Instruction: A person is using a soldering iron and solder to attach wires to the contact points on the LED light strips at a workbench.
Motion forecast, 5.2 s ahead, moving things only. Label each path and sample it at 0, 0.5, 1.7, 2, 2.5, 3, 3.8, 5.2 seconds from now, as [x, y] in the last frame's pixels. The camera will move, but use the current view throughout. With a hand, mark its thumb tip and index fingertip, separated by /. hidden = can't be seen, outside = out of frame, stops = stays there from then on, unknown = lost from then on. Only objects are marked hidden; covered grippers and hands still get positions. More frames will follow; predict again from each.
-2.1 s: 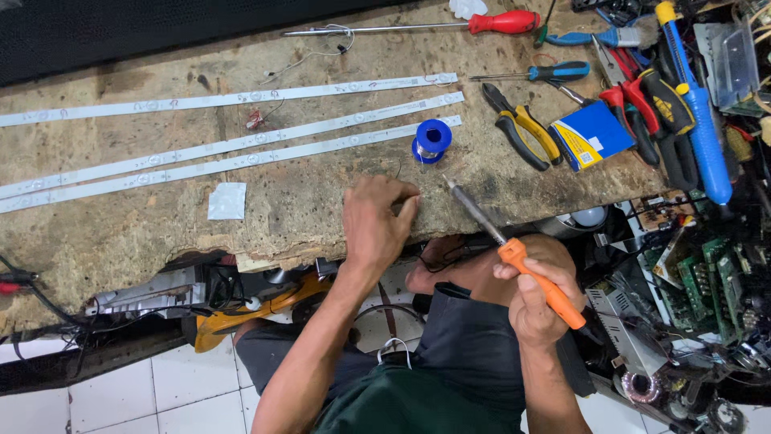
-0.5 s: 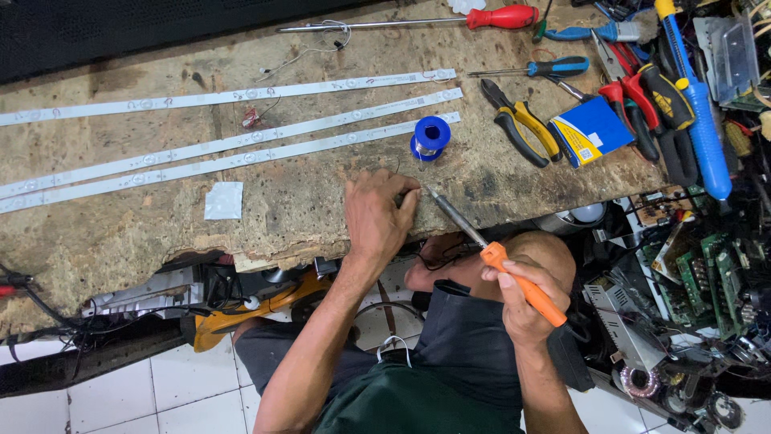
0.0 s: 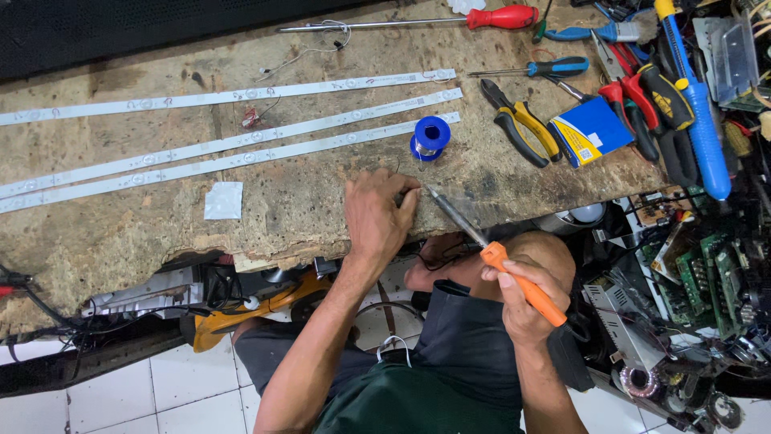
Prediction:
orange-handled soldering iron: [496, 256] [497, 255] [520, 258] [507, 217] [455, 182] [452, 192] [506, 259] [485, 259]
short thin wire: [399, 168] [399, 168] [397, 168] [397, 170] [430, 202] [432, 206] [419, 184] [420, 182]
left hand: [417, 194]/[416, 191] [417, 194]/[416, 191] [414, 188]/[413, 185] [428, 197]/[424, 187] [429, 202]/[421, 198] [427, 207]/[431, 204] [415, 194]/[415, 192] [417, 187]/[416, 189]
right hand: [499, 272]/[503, 260] [496, 272]/[499, 262] [533, 284]/[537, 271] [480, 251]/[493, 244] [429, 213]/[441, 200] [437, 208]/[440, 206] [517, 278]/[510, 273] [490, 277]/[487, 271]

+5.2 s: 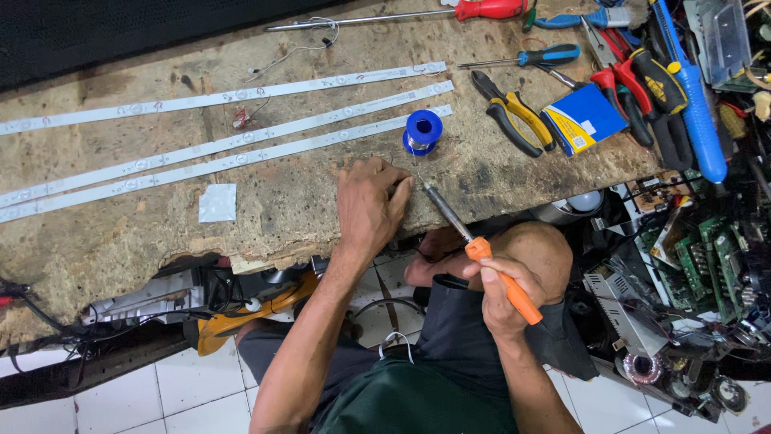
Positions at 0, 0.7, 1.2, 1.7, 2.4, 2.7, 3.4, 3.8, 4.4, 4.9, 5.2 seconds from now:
orange-handled soldering iron: [481, 251] [481, 251] [481, 250] [479, 249] [480, 250] [482, 250] [517, 258] [532, 163] [464, 78] [488, 74] [486, 76]
blue solder spool: [422, 131] [422, 131] [422, 131] [422, 131] [422, 131] [422, 131] [422, 131] [422, 131] [450, 130] [471, 124] [469, 122]
short thin wire: [413, 176] [413, 175] [413, 174] [413, 175] [413, 175] [412, 174] [410, 176] [390, 166] stops
left hand: [410, 181]/[409, 183] [409, 181]/[409, 182] [408, 178]/[408, 181] [409, 176]/[407, 182] [410, 177]/[408, 180] [410, 177]/[408, 181] [407, 180]/[405, 174] [384, 168]/[384, 166] [341, 155]/[340, 153] [340, 150]/[338, 146] [343, 149]/[342, 146]
right hand: [486, 268]/[483, 263] [487, 270]/[484, 262] [483, 268]/[482, 261] [485, 268]/[482, 261] [483, 268]/[481, 261] [485, 268]/[483, 262] [531, 282]/[528, 272] [502, 202]/[516, 181] [444, 136]/[446, 98] [465, 128]/[468, 92] [465, 129]/[469, 95]

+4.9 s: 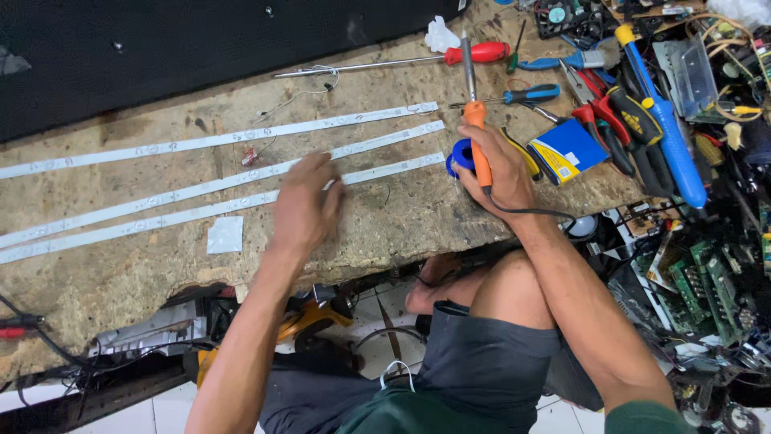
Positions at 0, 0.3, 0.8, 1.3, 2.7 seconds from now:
orange-handled soldering iron: [475, 115] [473, 116] [480, 114] [446, 135] [461, 138]
blue solder spool: [461, 158] [460, 157] [465, 156] [475, 146] [475, 146]
short thin wire: [387, 195] [387, 195] [384, 191] [415, 189] [427, 186]
left hand: [341, 184]/[339, 180] [344, 183]/[343, 180] [371, 188]/[370, 184] [411, 191]/[410, 188] [419, 184]/[416, 179]
right hand: [456, 162]/[458, 130] [456, 163]/[458, 133] [456, 167]/[464, 132] [428, 185]/[437, 158] [440, 181]/[448, 162]

